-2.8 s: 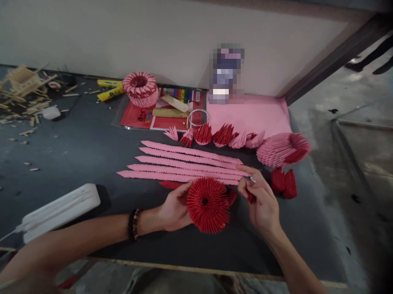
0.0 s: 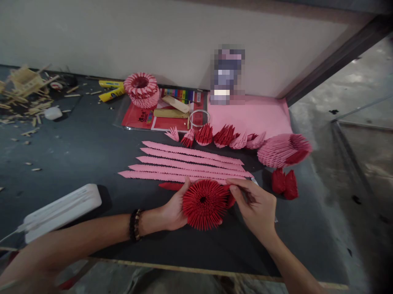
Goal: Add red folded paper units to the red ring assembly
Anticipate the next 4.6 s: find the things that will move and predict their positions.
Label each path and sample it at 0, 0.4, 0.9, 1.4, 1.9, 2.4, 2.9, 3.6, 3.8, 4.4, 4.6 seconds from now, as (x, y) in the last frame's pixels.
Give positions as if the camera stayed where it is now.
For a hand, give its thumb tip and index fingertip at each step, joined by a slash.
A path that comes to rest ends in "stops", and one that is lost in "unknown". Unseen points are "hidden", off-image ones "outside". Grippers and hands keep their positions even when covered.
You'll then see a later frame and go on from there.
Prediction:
red folded paper unit: hidden hidden hidden hidden (231, 194) (239, 188) (237, 182) (233, 184) (233, 185) (231, 187) (230, 187)
left hand: (196, 176)/(217, 182) (196, 176)/(218, 184) (195, 177)/(218, 185) (197, 180)/(219, 190) (193, 176)/(221, 186) (192, 175)/(222, 188) (200, 181)/(222, 182) (199, 179)/(222, 184) (200, 181)/(223, 187) (199, 180)/(224, 190) (199, 180)/(224, 191)
right hand: (231, 188)/(228, 182) (232, 187)/(229, 183) (226, 191)/(228, 187) (222, 192)/(224, 182) (236, 211)/(227, 198) (235, 192)/(235, 182) (234, 183)/(233, 178) (229, 186)/(231, 182) (228, 187)/(231, 184) (229, 189)/(225, 184) (227, 190)/(225, 186)

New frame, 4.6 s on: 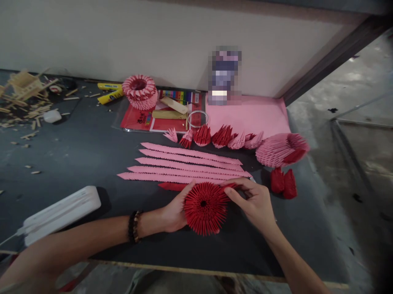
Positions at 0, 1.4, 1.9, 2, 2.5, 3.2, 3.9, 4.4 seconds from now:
red folded paper unit: (228, 187) (238, 183) (225, 190) (225, 190) hidden hidden hidden hidden
red folded paper unit: hidden hidden hidden hidden (248, 188) (242, 197) (250, 184) (234, 185)
right hand: (225, 190)/(224, 186) (235, 184)/(233, 181) (223, 188)/(221, 190) (223, 189)/(222, 189) (237, 181)/(236, 188) (225, 191)/(224, 191) (246, 180)/(240, 165) (235, 185)/(231, 180)

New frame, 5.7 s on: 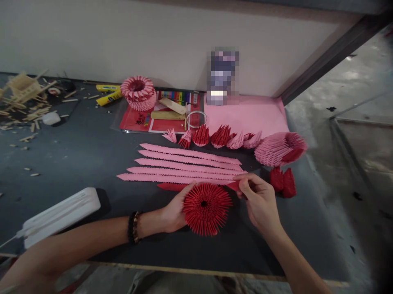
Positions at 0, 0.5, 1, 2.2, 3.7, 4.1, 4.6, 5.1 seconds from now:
red folded paper unit: (234, 186) (229, 183) (229, 188) (223, 190) (222, 193) (222, 191) hidden hidden
red folded paper unit: hidden hidden hidden hidden (246, 196) (245, 196) (236, 192) (226, 188)
left hand: (199, 182)/(218, 186) (199, 182)/(216, 181) (201, 182)/(219, 183) (199, 183)/(217, 190) (200, 184)/(217, 188) (199, 181)/(219, 189) (194, 179)/(217, 181) (190, 177)/(218, 184)
right hand: (239, 178)/(236, 181) (234, 182)/(232, 181) (234, 182)/(230, 186) (224, 190)/(224, 189) (223, 190)/(223, 191) (222, 189)/(223, 190) (245, 180)/(231, 180) (229, 187)/(225, 186)

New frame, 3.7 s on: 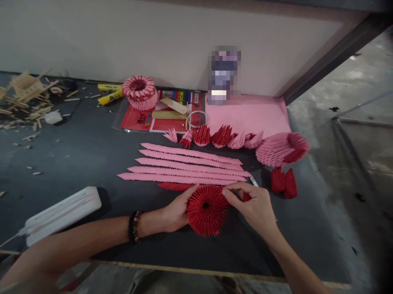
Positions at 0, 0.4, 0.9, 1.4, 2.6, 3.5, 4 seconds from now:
red folded paper unit: (246, 197) (246, 196) (236, 192) (227, 189) (225, 190) (224, 190) (223, 194)
left hand: (201, 184)/(218, 188) (200, 181)/(220, 189) (195, 179)/(218, 181) (191, 177)/(219, 185) (194, 178)/(220, 188) (198, 183)/(217, 191) (199, 183)/(215, 191)
right hand: (223, 191)/(224, 191) (223, 189)/(224, 191) (246, 180)/(232, 180) (229, 188)/(226, 186) (228, 190)/(225, 189) (226, 190)/(225, 187) (223, 195)/(222, 189)

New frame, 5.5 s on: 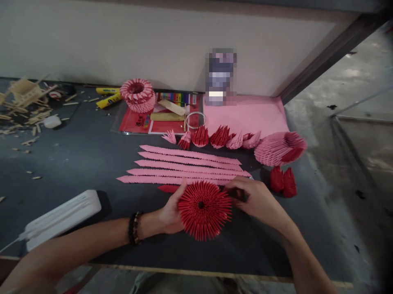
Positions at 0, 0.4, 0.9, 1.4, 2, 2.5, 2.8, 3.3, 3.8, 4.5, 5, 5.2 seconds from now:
red folded paper unit: (236, 194) (232, 183) (235, 189) (227, 191) (225, 192) (223, 194) (222, 195) (222, 196) hidden hidden hidden hidden
red folded paper unit: hidden hidden hidden hidden hidden hidden hidden hidden (238, 194) (232, 181) (230, 187) (229, 187)
left hand: (188, 177)/(219, 192) (187, 176)/(220, 190) (188, 176)/(218, 188) (187, 180)/(215, 189) (188, 179)/(215, 185) (191, 180)/(218, 188) (193, 181)/(214, 190) (194, 181)/(215, 185) (188, 176)/(214, 182) (187, 177)/(218, 189) (194, 181)/(223, 190) (191, 179)/(217, 185)
right hand: (226, 199)/(223, 193) (230, 187)/(231, 181) (231, 190)/(231, 187) (227, 192)/(228, 191) (226, 189)/(222, 190) (225, 189)/(224, 191) (222, 196)/(223, 193) (221, 194)/(224, 192) (223, 193)/(220, 191) (231, 184)/(228, 177) (233, 184)/(231, 184) (234, 182)/(231, 181)

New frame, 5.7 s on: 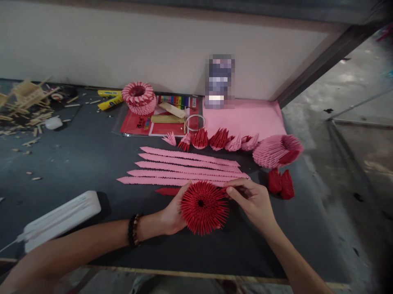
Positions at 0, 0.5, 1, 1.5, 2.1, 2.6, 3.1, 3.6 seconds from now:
red paper ring assembly: (204, 207) (205, 210) (206, 212) (188, 211) (201, 207) (206, 210) (204, 213) (202, 210)
strip of stacked red paper units: (168, 192) (168, 192) (168, 192) (161, 189) (171, 188) (176, 188) stops
red folded paper unit: hidden hidden hidden hidden hidden (234, 196) (235, 181) (242, 188)
right hand: (226, 189)/(225, 187) (224, 192)/(223, 191) (219, 198)/(224, 197) (206, 206)/(199, 195) (217, 203)/(206, 198) (232, 198)/(226, 195) (233, 185)/(227, 179) (232, 187)/(237, 187)

